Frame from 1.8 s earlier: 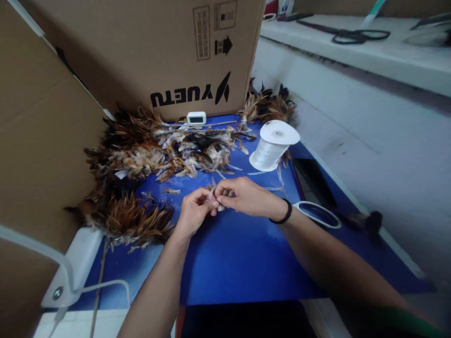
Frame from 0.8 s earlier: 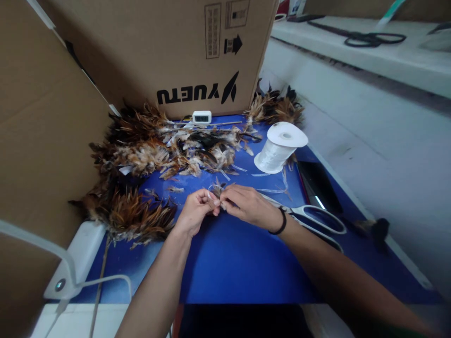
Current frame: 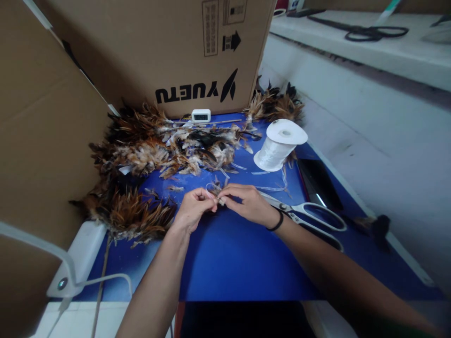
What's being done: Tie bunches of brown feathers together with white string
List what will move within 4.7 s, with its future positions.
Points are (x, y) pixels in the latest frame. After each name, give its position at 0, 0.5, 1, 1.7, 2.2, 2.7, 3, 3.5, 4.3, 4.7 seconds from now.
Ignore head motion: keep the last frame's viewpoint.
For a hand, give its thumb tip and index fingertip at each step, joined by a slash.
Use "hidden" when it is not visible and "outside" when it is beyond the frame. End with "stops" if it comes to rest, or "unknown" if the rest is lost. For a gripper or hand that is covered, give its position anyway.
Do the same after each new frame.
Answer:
small bunch of brown feathers: (217, 196) (217, 194) (218, 194) (217, 198) (222, 201) (226, 208) (226, 208) (225, 211) stops
left hand: (219, 201)/(212, 200) (219, 203)/(215, 200) (221, 203)/(214, 201) (219, 199)/(212, 195) (217, 196)/(214, 194) (217, 196)/(210, 193) (217, 195)/(210, 192) (218, 195)/(209, 190) (218, 192)/(209, 188) (222, 194)/(221, 190)
right hand: (224, 198)/(218, 200) (224, 199)/(222, 204) (223, 202)/(221, 207) (223, 197)/(218, 196) (222, 192)/(220, 191) (220, 193)/(219, 194) (221, 193)/(219, 197) (223, 194)/(222, 197) stops

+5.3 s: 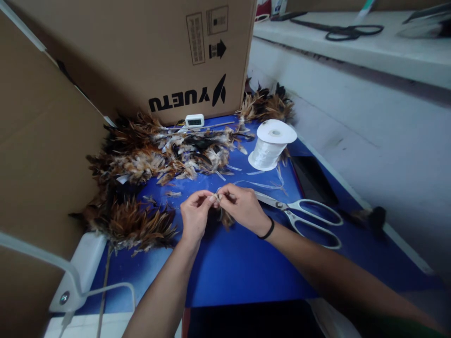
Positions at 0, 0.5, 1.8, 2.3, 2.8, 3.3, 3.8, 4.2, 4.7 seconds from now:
white string: (254, 184) (255, 184) (255, 187) (254, 184) (253, 187) (269, 188) (222, 194) (241, 213) (244, 214)
left hand: (215, 196)/(213, 195) (216, 196)/(214, 196) (213, 194)/(210, 195) (218, 197)/(216, 195) (218, 198)/(205, 187) (218, 199)/(205, 185) (214, 197)/(203, 186) (215, 201)/(208, 190) (218, 205)/(216, 196)
right hand: (221, 197)/(218, 200) (221, 198)/(217, 199) (224, 195)/(222, 198) (222, 197)/(219, 200) (224, 198)/(219, 198) (227, 187)/(220, 186) (233, 189)/(229, 193) (223, 196)/(224, 191) (222, 194)/(222, 194)

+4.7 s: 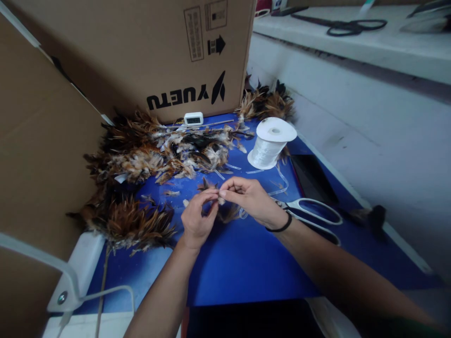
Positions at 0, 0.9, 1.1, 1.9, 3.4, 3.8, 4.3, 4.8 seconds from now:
small bunch of brown feathers: (220, 207) (220, 209) (221, 210) (220, 214) (228, 215) (228, 217) stops
white string: (243, 213) (243, 214) (245, 213) (268, 190) (275, 188) (276, 187) (267, 188) (266, 187)
left hand: (217, 204)/(215, 195) (223, 202)/(222, 199) (221, 200)/(221, 198) (218, 197)/(215, 197) (230, 209)/(225, 205) (232, 209)/(226, 207) (229, 207)/(223, 205) (227, 204)/(221, 205)
right hand: (221, 193)/(221, 194) (221, 195)/(223, 197) (222, 199)/(226, 197) (223, 202)/(219, 202) (234, 193)/(226, 200) (229, 193)/(222, 195) (230, 203)/(228, 206) (228, 203)/(228, 207)

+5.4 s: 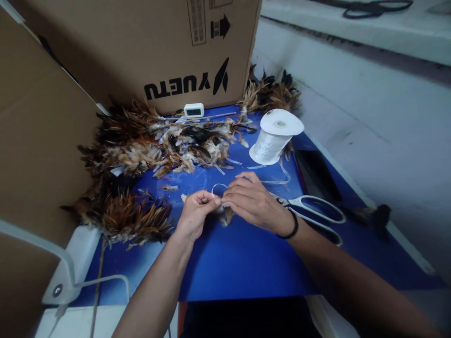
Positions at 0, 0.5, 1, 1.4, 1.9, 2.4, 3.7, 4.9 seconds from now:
left hand: (224, 200)/(217, 201) (222, 200)/(216, 200) (221, 200)/(215, 198) (220, 199)/(216, 197) (221, 197)/(214, 194) (223, 197)/(214, 193) (218, 195)/(208, 193) (216, 192)/(208, 180)
right hand: (229, 202)/(222, 204) (226, 202)/(220, 202) (228, 199)/(221, 196) (226, 196)/(224, 199) (222, 197)/(220, 200) (224, 197)/(222, 201) (233, 195)/(230, 198) (227, 191)/(227, 193)

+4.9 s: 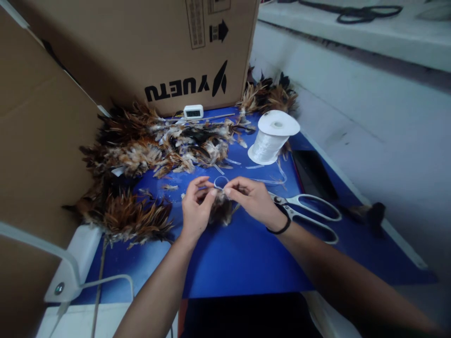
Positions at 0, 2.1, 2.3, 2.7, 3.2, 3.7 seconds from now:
small bunch of brown feathers: (222, 207) (191, 175) (187, 174) (183, 179) (181, 177) (186, 177)
white string: (259, 180) (236, 188) (235, 184) (234, 167) (227, 190) (235, 196)
large silver scissors: (291, 204) hidden hidden (305, 226) (266, 254) (263, 245)
left hand: (215, 191)/(208, 180) (199, 184)/(196, 186) (198, 184)/(195, 187) (197, 184)/(198, 192) stops

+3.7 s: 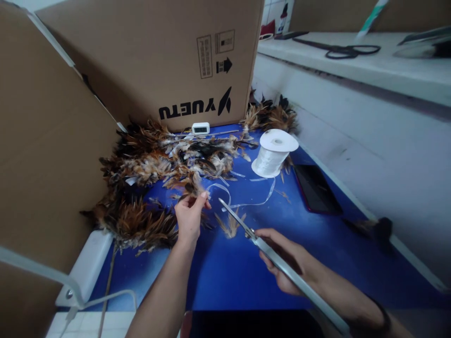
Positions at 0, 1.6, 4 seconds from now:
small bunch of brown feathers: (195, 187) (205, 191) hidden
large silver scissors: (268, 250) (251, 233) (287, 242)
left hand: (205, 193)/(206, 201) (216, 198)/(216, 201) (130, 252)/(126, 237)
right hand: (271, 276)/(252, 235) (248, 238)/(241, 225) (279, 268)/(269, 246)

